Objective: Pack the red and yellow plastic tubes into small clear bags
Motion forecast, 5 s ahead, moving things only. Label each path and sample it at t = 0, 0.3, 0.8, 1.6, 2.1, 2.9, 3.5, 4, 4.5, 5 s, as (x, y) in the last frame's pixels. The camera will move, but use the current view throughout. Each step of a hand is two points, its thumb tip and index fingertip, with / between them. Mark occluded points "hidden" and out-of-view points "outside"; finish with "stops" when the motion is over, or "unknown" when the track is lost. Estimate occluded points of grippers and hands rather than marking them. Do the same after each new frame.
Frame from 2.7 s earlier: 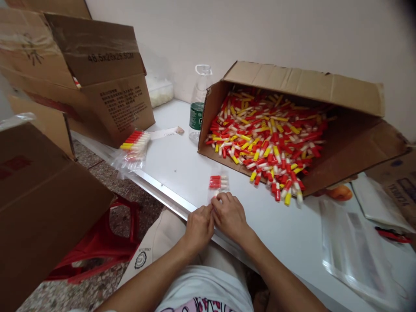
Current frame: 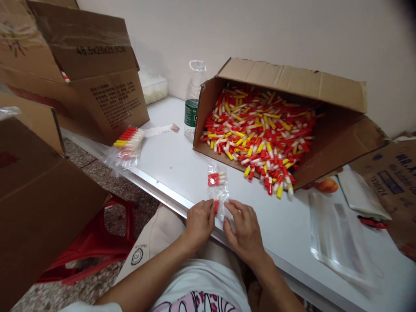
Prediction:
small clear plastic bag: (218, 189) (217, 185) (217, 185) (208, 185) (204, 181) (209, 181) (210, 184) (211, 186) (204, 180) (208, 182)
red and white plastic tube: (216, 205) (215, 205) (215, 202) (207, 186) (202, 180) (208, 183) (209, 187) hidden hidden hidden
red and white plastic tube: hidden hidden hidden hidden hidden (220, 207) (215, 201) (210, 192) (204, 183) (208, 184)
yellow and white plastic tube: (248, 171) (248, 171) (248, 171) (248, 171) (248, 171) (248, 171) (248, 171) (248, 171) (237, 186) (221, 209)
left hand: (214, 205)/(215, 203) (212, 207)/(215, 204) (210, 211)/(214, 203) (209, 214)/(213, 205) (192, 199)/(193, 189) (207, 200)/(207, 194) (212, 209)/(216, 202) (213, 218)/(218, 206) (198, 199)/(197, 193) (207, 200)/(209, 195)
right hand: (227, 220)/(223, 205) (220, 212)/(213, 199) (216, 205)/(214, 202) (216, 194)/(214, 186) (236, 185)/(236, 176) (226, 222)/(218, 217) (218, 215)/(210, 210) (211, 194)/(215, 193) (240, 175)/(243, 170) (225, 219)/(217, 216)

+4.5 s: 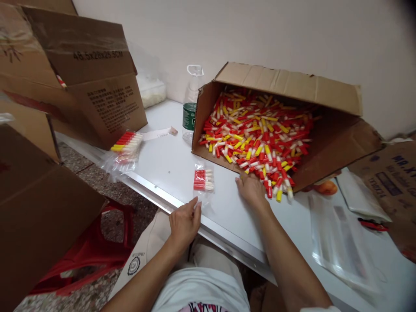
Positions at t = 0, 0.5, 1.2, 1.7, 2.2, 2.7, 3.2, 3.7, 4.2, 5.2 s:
small clear plastic bag: (203, 185) (208, 187) (211, 191) (201, 185) (201, 185) (204, 186) (204, 186) (203, 192) (196, 215) (190, 216)
yellow and white plastic tube: (237, 189) (221, 216) (212, 198) (200, 190) (200, 191) (205, 193) (205, 192) (204, 198) (195, 219) (189, 220)
yellow and white plastic tube: hidden hidden hidden (227, 176) (222, 189) (215, 208) (205, 201) (202, 203) (196, 225) (190, 225)
left hand: (197, 205)/(197, 198) (207, 206)/(208, 200) (213, 224)/(219, 212) (197, 206)/(197, 200) (198, 207)/(199, 200) (206, 211)/(208, 204) (203, 217)/(208, 205) (201, 218)/(198, 212) (193, 222)/(189, 234) (191, 229)/(194, 237)
right hand: (239, 179)/(242, 173) (225, 226)/(216, 222) (212, 201)/(218, 196) (224, 181)/(223, 174) (224, 189)/(220, 188) (216, 214)/(210, 207) (207, 206)/(211, 208) (205, 206)/(204, 209) (207, 220)/(209, 237) (202, 227)/(200, 241)

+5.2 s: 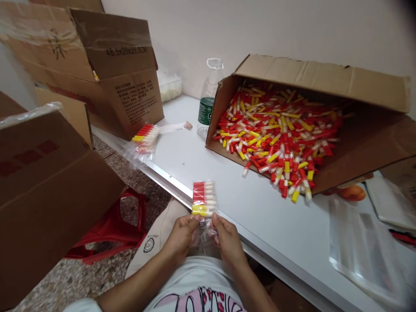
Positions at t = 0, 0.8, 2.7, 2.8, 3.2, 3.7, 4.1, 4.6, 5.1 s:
small clear plastic bag: (204, 204) (197, 199) (143, 136) (138, 137) (133, 141) (145, 135) stops
small clear plastic bag: hidden hidden (355, 237) (355, 237) (344, 229) (332, 221) (247, 210) (221, 196) (221, 194)
yellow and white plastic tube: (203, 208) (195, 201) hidden hidden hidden hidden hidden hidden hidden
yellow and white plastic tube: (203, 213) (194, 206) hidden hidden hidden hidden hidden hidden hidden
left hand: (204, 216)/(206, 225) (196, 205)/(199, 212) (175, 140)/(172, 135) (170, 135)/(165, 130) (160, 132)/(145, 127) (225, 173)/(222, 173) (226, 167)/(232, 169) (233, 182)/(236, 168) (220, 184)/(229, 180)
right hand: (214, 216)/(212, 229) (199, 227)/(198, 224) unknown

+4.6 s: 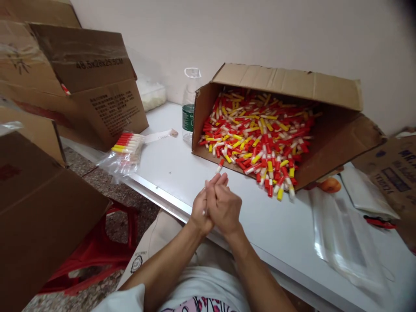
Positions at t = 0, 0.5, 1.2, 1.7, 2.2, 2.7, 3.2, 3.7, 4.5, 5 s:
small clear plastic bag: (206, 204) (206, 201) (207, 198) (196, 176) (191, 183) (195, 185) (200, 180) (199, 184) (203, 186) (184, 181)
left hand: (217, 188)/(219, 174) (205, 191)/(214, 186) (201, 203)/(201, 207) (191, 192)/(190, 206) (192, 191)/(194, 207) (197, 208)/(191, 195) (192, 202)/(192, 192) (193, 206)/(189, 188) (189, 209)/(188, 192) (181, 202)/(180, 192)
right hand: (208, 185)/(210, 198) (195, 186)/(196, 201) (202, 151)/(210, 164) (193, 208)/(199, 194) (202, 209)/(199, 202) (208, 199)/(206, 200) (201, 210)/(200, 200) (205, 201)/(202, 206) (197, 207)/(194, 211) (219, 164)/(223, 165)

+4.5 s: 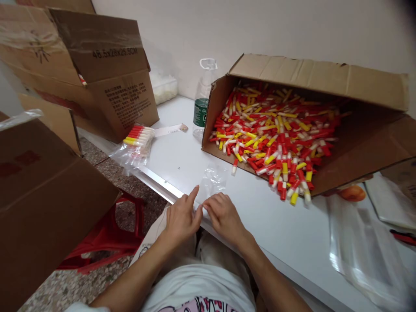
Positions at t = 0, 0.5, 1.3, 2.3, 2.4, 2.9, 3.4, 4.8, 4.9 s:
small clear plastic bag: (213, 184) (193, 177) (202, 181) (201, 179) (200, 179) (209, 175) (212, 172) (212, 185) (213, 184)
red and white plastic tube: (235, 166) (236, 163) (220, 201) (204, 191) (204, 188) (208, 185) (213, 182) (215, 187) (215, 188)
left hand: (197, 205)/(197, 189) (189, 198)/(188, 188) (212, 207)/(210, 193) (208, 212)/(208, 194) (208, 213)/(208, 195) (207, 196)/(212, 188) (208, 196)/(212, 186) (201, 199)/(199, 189) (202, 198)/(200, 189)
right hand: (206, 204)/(202, 209) (230, 162)/(234, 163) (223, 212)/(215, 202) (208, 193)/(213, 193) (209, 193)/(213, 193) (215, 197)/(210, 194) (218, 199)/(216, 195) (282, 167)/(286, 163) (283, 171)/(284, 167)

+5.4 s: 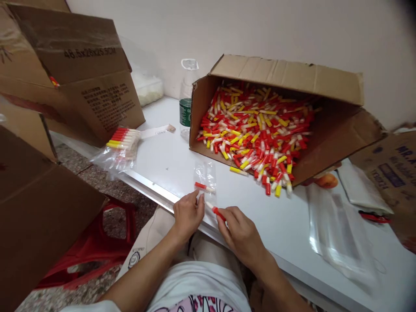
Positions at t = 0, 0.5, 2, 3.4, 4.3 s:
small clear plastic bag: (205, 183) (206, 184) (196, 182) (189, 174) (193, 177)
red and white plastic tube: (205, 187) (206, 188) (196, 181) (190, 174) (195, 178)
red and white plastic tube: (216, 211) (218, 216) (195, 185) (190, 179) (196, 182)
yellow and white plastic tube: (238, 171) (238, 171) (227, 174) (235, 169) (210, 182)
left hand: (202, 196)/(200, 191) (205, 196)/(201, 193) (193, 200)/(191, 192) (191, 193)/(190, 188) (200, 196)/(197, 190)
right hand: (221, 216)/(217, 210) (222, 230)/(219, 224) (227, 175)/(225, 175) (243, 171)/(244, 168) (214, 209)/(205, 202)

